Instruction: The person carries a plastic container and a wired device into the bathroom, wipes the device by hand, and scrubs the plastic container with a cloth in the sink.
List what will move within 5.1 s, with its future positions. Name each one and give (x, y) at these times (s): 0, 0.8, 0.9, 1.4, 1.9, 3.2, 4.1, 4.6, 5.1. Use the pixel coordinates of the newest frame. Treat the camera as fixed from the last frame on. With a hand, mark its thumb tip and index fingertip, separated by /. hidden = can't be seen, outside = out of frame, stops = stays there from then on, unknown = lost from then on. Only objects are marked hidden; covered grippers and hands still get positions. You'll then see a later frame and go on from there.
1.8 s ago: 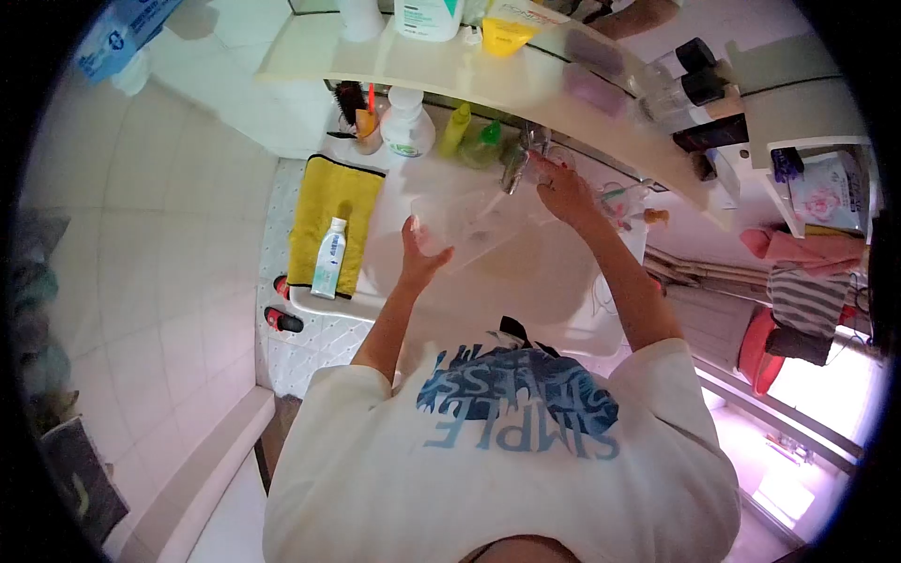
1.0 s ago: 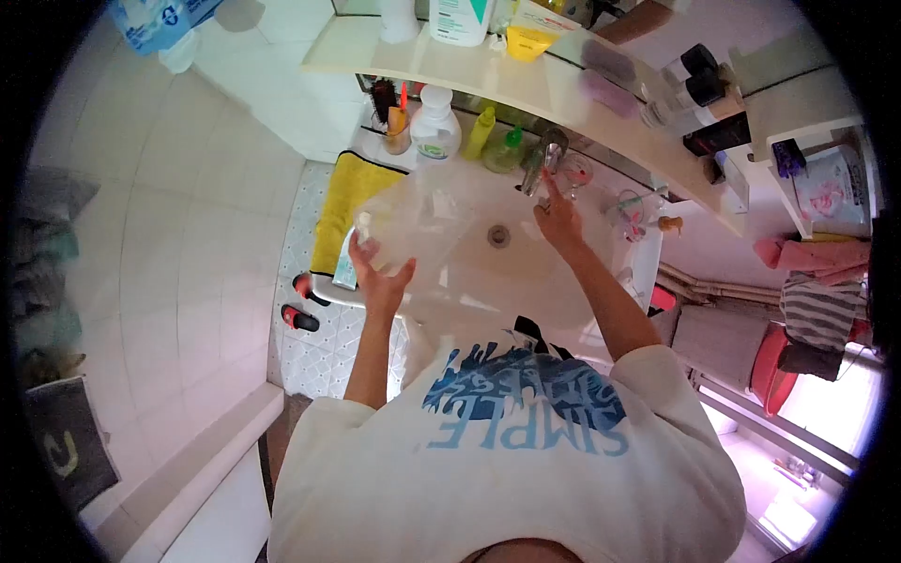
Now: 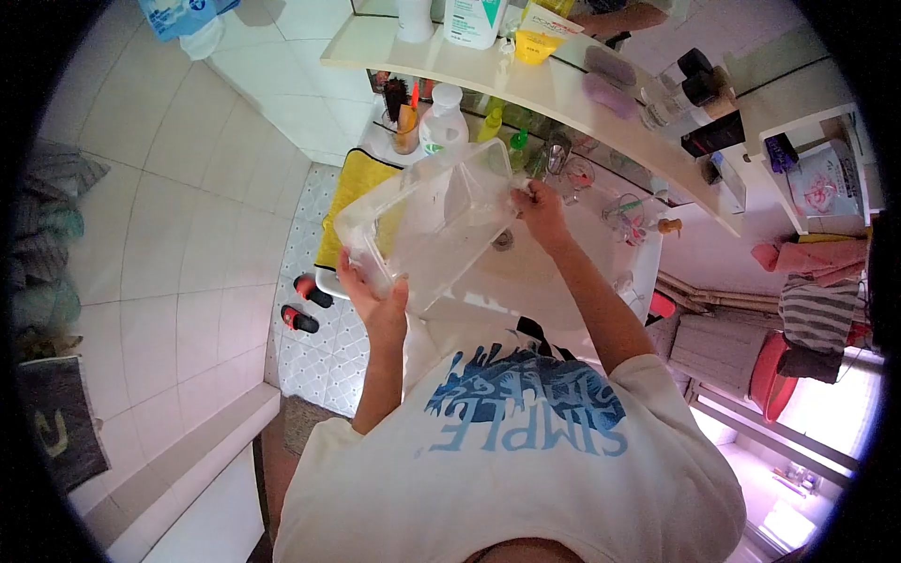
clear plastic container: (427, 228) (441, 210) (444, 204) (439, 197) (448, 198) (458, 199) (471, 193) (473, 183) (469, 183)
small white cloth: (520, 189) (530, 176) (538, 171) (545, 168) (541, 174) (561, 166) (587, 172) (583, 163) (504, 198)
left hand: (403, 283)/(346, 250) (443, 280)/(363, 237) (440, 276)/(361, 237) (415, 266)/(344, 234) (428, 280)/(356, 244) (419, 309)/(354, 251) (409, 312)/(367, 238) (417, 269)/(402, 237) (474, 292)/(392, 241)
right hand: (509, 195)/(515, 196) (524, 186)/(533, 183) (530, 179)/(535, 177) (540, 170)/(533, 165) (538, 176)/(546, 175) (554, 173)/(568, 157) (598, 182)/(587, 165) (575, 177)/(586, 160) (515, 232)/(493, 209)

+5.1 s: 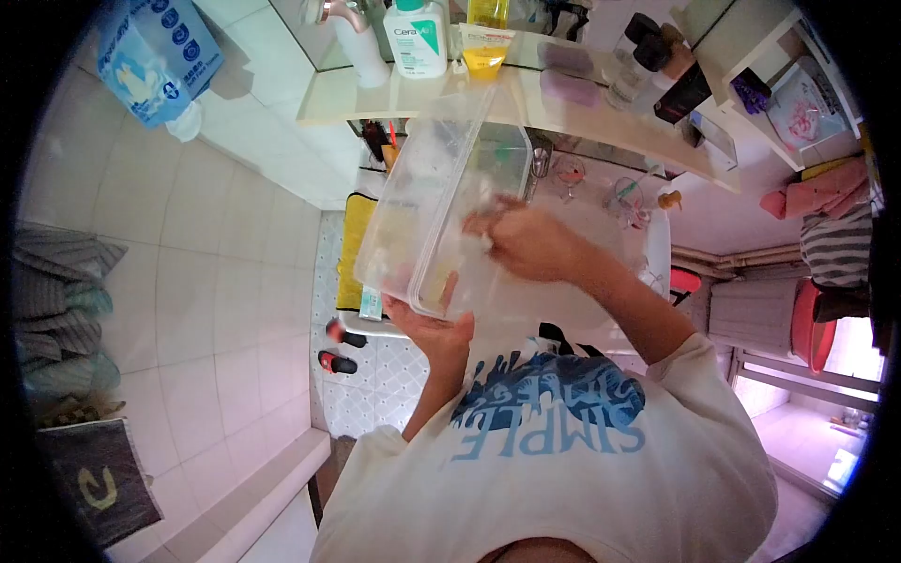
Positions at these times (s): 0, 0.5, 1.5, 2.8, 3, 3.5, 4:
clear plastic container: (443, 208) (437, 220) (439, 229) (461, 243) (456, 245) (452, 249) (450, 252)
small white cloth: (483, 214) (504, 179) (496, 216) (487, 186) (469, 212) (462, 207) (459, 207)
left hand: (467, 308)/(388, 276) (456, 308)/(381, 281) (459, 305)/(385, 276) (426, 247)/(438, 227) (415, 257)/(433, 233) (409, 265)/(435, 242) (405, 269)/(437, 246)
right hand: (500, 244)/(475, 226) (516, 218)/(495, 205) (506, 224)/(497, 214) (477, 201)/(507, 173) (467, 237)/(485, 192) (466, 232)/(478, 185) (459, 226)/(467, 181)

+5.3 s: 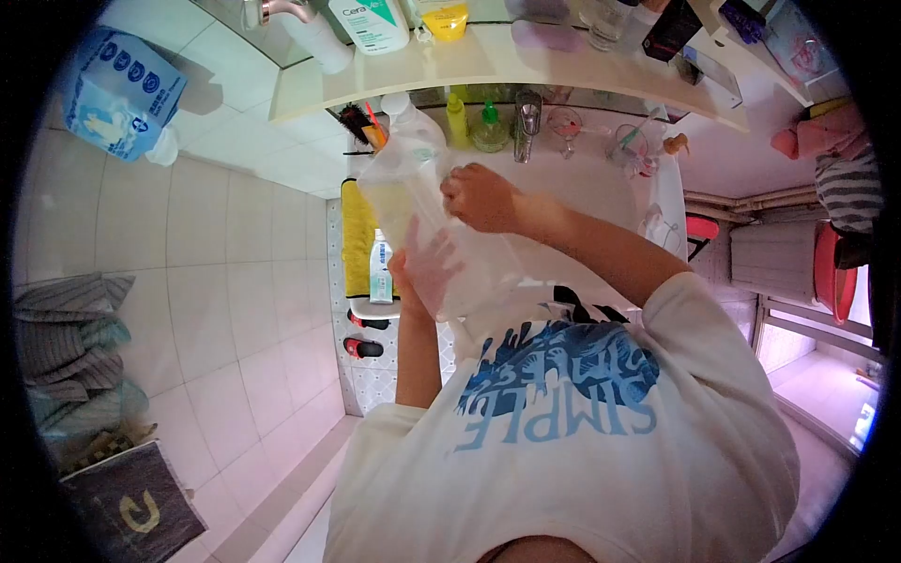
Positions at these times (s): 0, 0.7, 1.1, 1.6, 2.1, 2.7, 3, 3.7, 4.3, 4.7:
clear plastic container: (436, 229) (444, 226) (452, 220) (455, 217) (450, 210) (457, 220) (461, 215) (465, 193) (441, 201) (447, 212)
small white cloth: (442, 189) (427, 185) (429, 183) (444, 193) (438, 216) (447, 204) (439, 200) (434, 194) (494, 257) (458, 219)
left hand: (398, 250)/(418, 219) (399, 252)/(446, 218) (406, 242)/(444, 214) (415, 244)/(446, 210) (403, 239)/(436, 206) (416, 241)/(455, 217) (431, 239)/(468, 220) (443, 219)/(468, 202) (397, 210)/(413, 192) (409, 227)/(430, 219)
right hand: (462, 209)/(458, 204) (417, 201)/(422, 196) (423, 196)/(426, 189) (438, 206)/(436, 200) (434, 222)/(430, 215) (443, 219)/(438, 214) (430, 203)/(426, 196) (430, 205)/(414, 190) (509, 266)/(499, 269) (463, 235)/(457, 223)

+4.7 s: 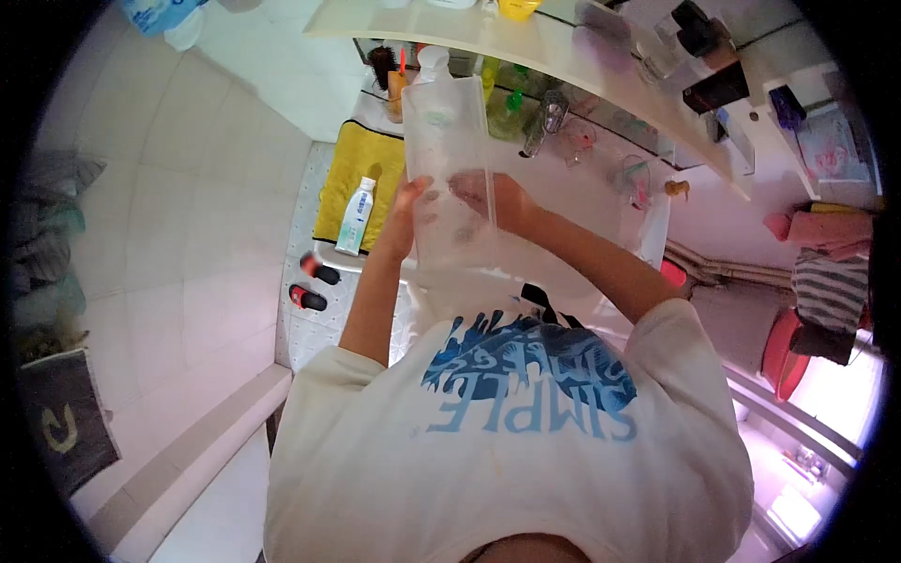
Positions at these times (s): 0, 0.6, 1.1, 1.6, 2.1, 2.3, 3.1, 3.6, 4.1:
clear plastic container: (450, 177) (431, 183) (450, 190) (420, 173) (416, 174) (416, 174) (408, 168) (405, 168) (400, 154)
small white cloth: (459, 187) (459, 161) (460, 141) (438, 184) (432, 193) (437, 187) (434, 169) (500, 158) (488, 180)
left hand: (410, 179)/(429, 180) (397, 192)/(412, 167) (405, 201)/(443, 174) (386, 196)/(407, 159) (370, 194)/(402, 166) (371, 196)/(404, 162) (360, 193)/(385, 159) (353, 207)/(379, 158) (358, 211)/(374, 140)
right hand: (459, 204)/(457, 191) (460, 249)/(448, 246) (468, 153)/(461, 151) (445, 212)/(440, 207) (455, 230)/(453, 225) (463, 223)/(462, 218) (443, 179)/(444, 170) (493, 147)/(491, 145) (480, 168)/(462, 183)

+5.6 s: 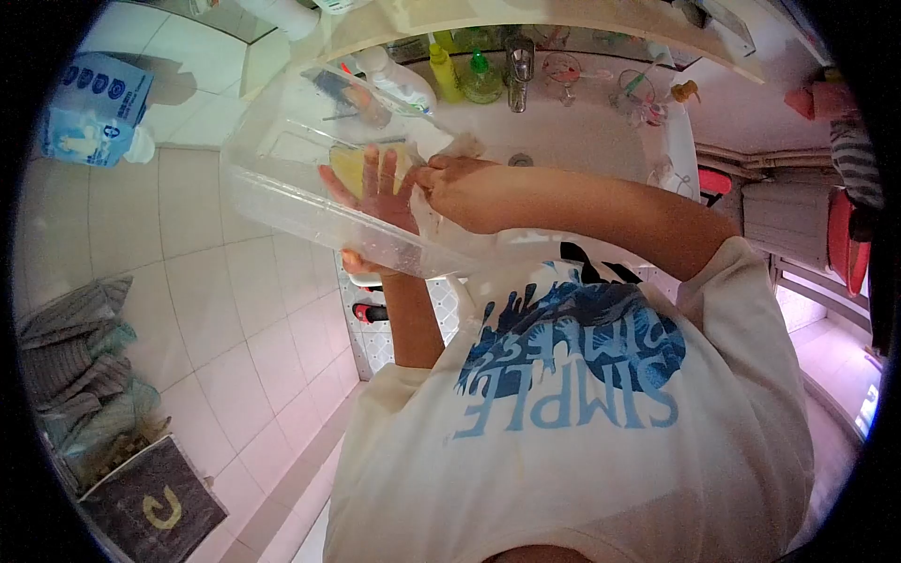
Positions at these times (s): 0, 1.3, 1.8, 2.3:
small white cloth: (453, 153) (453, 174) (449, 177) (444, 173)
left hand: (351, 258)/(327, 169) (344, 279)/(317, 187) stops
right hand: (450, 210)/(436, 198) (465, 227)/(446, 232) stops

